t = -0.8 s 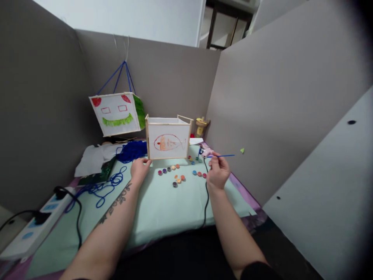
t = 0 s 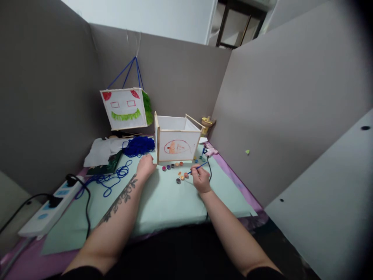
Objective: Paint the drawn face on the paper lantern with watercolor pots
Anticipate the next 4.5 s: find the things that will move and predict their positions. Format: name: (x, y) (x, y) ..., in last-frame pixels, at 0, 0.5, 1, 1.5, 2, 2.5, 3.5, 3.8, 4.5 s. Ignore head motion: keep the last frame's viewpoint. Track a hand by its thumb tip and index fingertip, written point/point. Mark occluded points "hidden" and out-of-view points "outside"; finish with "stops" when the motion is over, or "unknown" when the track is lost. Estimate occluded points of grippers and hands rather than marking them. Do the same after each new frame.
thin blue paintbrush: (198, 167) (202, 167) (201, 167) (201, 167) (194, 170) stops
left hand: (156, 164)/(154, 161) (181, 184)/(176, 177) (179, 182)/(176, 169) (177, 180)/(175, 169) (174, 175)/(179, 168) stops

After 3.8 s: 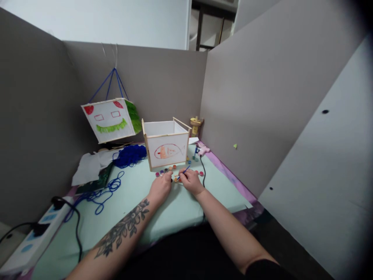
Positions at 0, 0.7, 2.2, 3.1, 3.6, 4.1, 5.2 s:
thin blue paintbrush: (184, 172) (184, 172) (185, 170) (184, 170) (195, 165) (196, 165) (180, 149)
left hand: (168, 180)/(171, 173) (168, 181)/(171, 173) (168, 181)/(171, 172) (168, 182)/(171, 173) (169, 179)/(165, 172) (152, 169)/(151, 171) (150, 168)/(150, 172)
right hand: (181, 173)/(178, 177) (181, 173)/(178, 175) (181, 171)/(180, 175) (182, 171)/(180, 175) (193, 162)/(192, 165) (195, 161)/(195, 164) (177, 149)/(173, 145)

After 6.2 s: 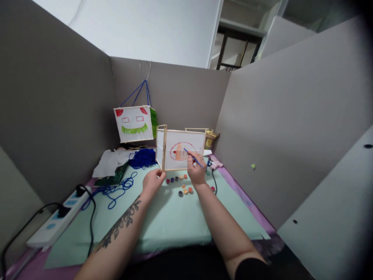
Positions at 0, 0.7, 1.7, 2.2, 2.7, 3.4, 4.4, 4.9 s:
thin blue paintbrush: (194, 158) (193, 158) (198, 159) (196, 159) (192, 160) (195, 161) (194, 163) (192, 167)
right hand: (191, 157)/(187, 152) (191, 157)/(187, 153) (197, 158)/(193, 154) (194, 158)/(190, 154) (192, 160)/(187, 156) (194, 159)/(189, 158) (192, 164)/(189, 160) (192, 166)/(188, 164)

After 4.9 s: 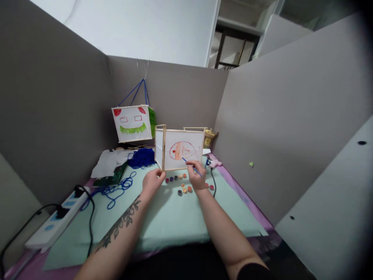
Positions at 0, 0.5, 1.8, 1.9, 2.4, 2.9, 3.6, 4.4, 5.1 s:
thin blue paintbrush: (191, 166) (190, 164) (206, 176) (205, 175) (204, 179) (201, 179) (195, 185) (198, 181) (201, 178)
left hand: (164, 173)/(163, 177) (164, 173)/(163, 177) (164, 175)/(163, 178) (163, 176)/(162, 179) (181, 191)/(179, 188) (181, 194)/(179, 191) (179, 191)/(179, 187) (180, 190)/(180, 187) (180, 187)/(180, 185)
right hand: (191, 165)/(187, 163) (191, 165)/(189, 162) (207, 175)/(200, 174) (207, 175)/(201, 174) (202, 176)/(200, 181) (197, 178)/(196, 183) (192, 184)/(190, 187) (194, 180)/(192, 184) (202, 171)/(199, 177)

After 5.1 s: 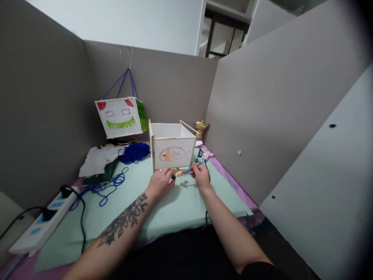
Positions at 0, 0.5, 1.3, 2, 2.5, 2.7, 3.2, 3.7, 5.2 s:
thin blue paintbrush: (193, 169) (194, 168) (195, 165) (185, 154) (180, 153) (183, 154) (184, 153) (182, 158) (185, 156)
left hand: (173, 179)/(173, 177) (171, 182)/(170, 179) (157, 172)/(155, 173) (156, 165)/(155, 170) stops
right hand: (193, 163)/(191, 169) (197, 161)/(194, 167) (194, 164)/(192, 163) (184, 155)/(181, 150) (181, 156)/(177, 151) (183, 156)/(179, 150) (184, 156)/(180, 151) (182, 159)/(177, 155) (186, 157)/(181, 153)

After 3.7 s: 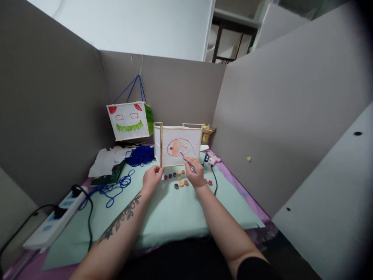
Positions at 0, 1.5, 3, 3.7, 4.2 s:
right hand: (189, 164)/(183, 159) (193, 161)/(187, 157) (193, 161)/(189, 159) (190, 160)/(188, 156) (193, 162)/(193, 159)

